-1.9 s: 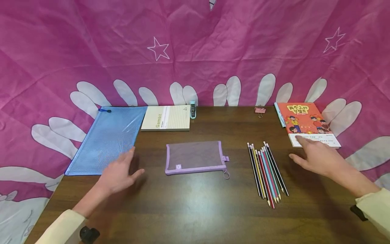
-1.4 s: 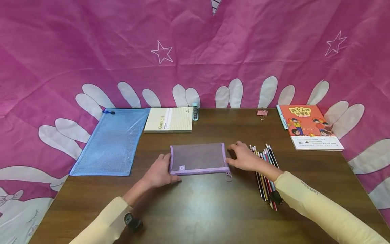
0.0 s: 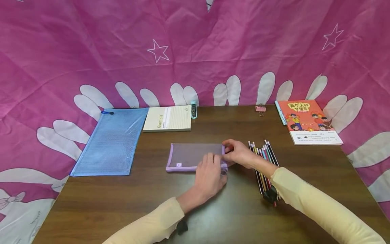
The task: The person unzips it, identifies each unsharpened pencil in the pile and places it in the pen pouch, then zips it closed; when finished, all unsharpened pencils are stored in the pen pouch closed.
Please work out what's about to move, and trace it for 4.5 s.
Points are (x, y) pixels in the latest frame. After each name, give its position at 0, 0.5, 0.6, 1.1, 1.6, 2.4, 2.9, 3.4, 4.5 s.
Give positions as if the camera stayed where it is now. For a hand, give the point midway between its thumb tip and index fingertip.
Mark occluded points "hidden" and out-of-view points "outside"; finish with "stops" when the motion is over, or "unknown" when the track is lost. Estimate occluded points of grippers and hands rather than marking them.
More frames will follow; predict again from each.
purple mesh pen pouch: (196, 157) (197, 157) (196, 157) (195, 156) (196, 157) (202, 154) (205, 154) stops
left hand: (221, 169) (220, 171) (222, 172) (219, 170) (218, 171) (201, 170) (187, 171) (176, 172) (196, 168)
right hand: (220, 151) (221, 152) (221, 153) (220, 154) (220, 155) (226, 151) stops

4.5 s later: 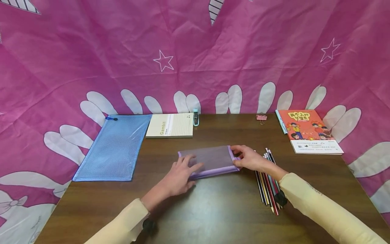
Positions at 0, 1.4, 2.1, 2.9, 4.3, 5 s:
black striped unsharpened pencil: (257, 176) (257, 176) (257, 176) (252, 175) (235, 162) (217, 156)
left hand: (198, 174) (199, 169) (197, 164) (198, 165) (199, 165) (202, 164)
right hand: (230, 156) (253, 165) (252, 170) (248, 169) (234, 153) (220, 148)

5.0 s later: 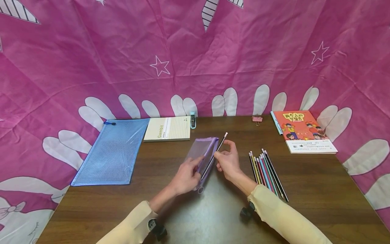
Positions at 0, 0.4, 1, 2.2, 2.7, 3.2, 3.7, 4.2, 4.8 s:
black striped unsharpened pencil: (214, 157) (209, 159) (205, 157) hidden hidden hidden hidden hidden hidden
black striped unsharpened pencil: (257, 178) (257, 178) (257, 178) (257, 178) (252, 178) (251, 179) (249, 178) (241, 173) (228, 160)
right hand: (217, 149) (210, 155) (211, 152) (250, 170) (247, 170) (247, 172) (243, 171) (237, 165) (229, 152)

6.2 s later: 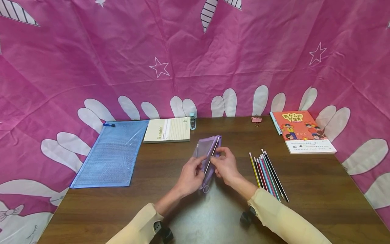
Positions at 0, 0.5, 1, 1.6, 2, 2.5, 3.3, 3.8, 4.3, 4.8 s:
yellow unsharpened pencil: (258, 178) (258, 178) (258, 178) (256, 179) (254, 179) (253, 180) (244, 165) (232, 155) (224, 152) (218, 154)
right hand: (211, 156) (216, 153) (243, 159) (253, 170) (249, 172) (246, 171) (243, 155) (234, 148) (227, 145) (221, 149)

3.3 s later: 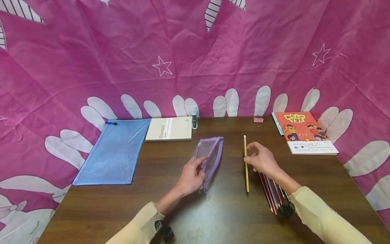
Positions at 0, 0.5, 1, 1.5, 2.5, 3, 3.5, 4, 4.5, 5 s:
yellow unsharpened pencil: (246, 165) (234, 155) (226, 151) (220, 153) (210, 158) hidden hidden hidden hidden hidden
right hand: (245, 155) (236, 147) (229, 145) (223, 148) (216, 155) (237, 156) (258, 168) (262, 174) stops

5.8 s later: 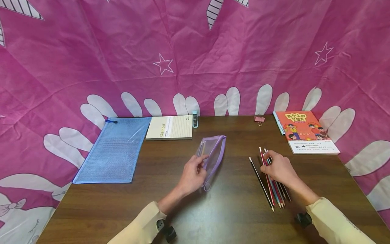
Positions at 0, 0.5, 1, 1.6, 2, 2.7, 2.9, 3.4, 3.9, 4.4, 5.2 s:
red unsharpened pencil: (267, 176) (255, 166) (243, 158) (230, 150) (225, 151) (216, 157) (213, 157) (211, 160) hidden hidden hidden
right hand: (262, 165) (254, 153) (245, 147) (234, 142) (229, 142) (217, 153) (215, 153) (221, 150) (256, 153) (275, 163) (275, 166)

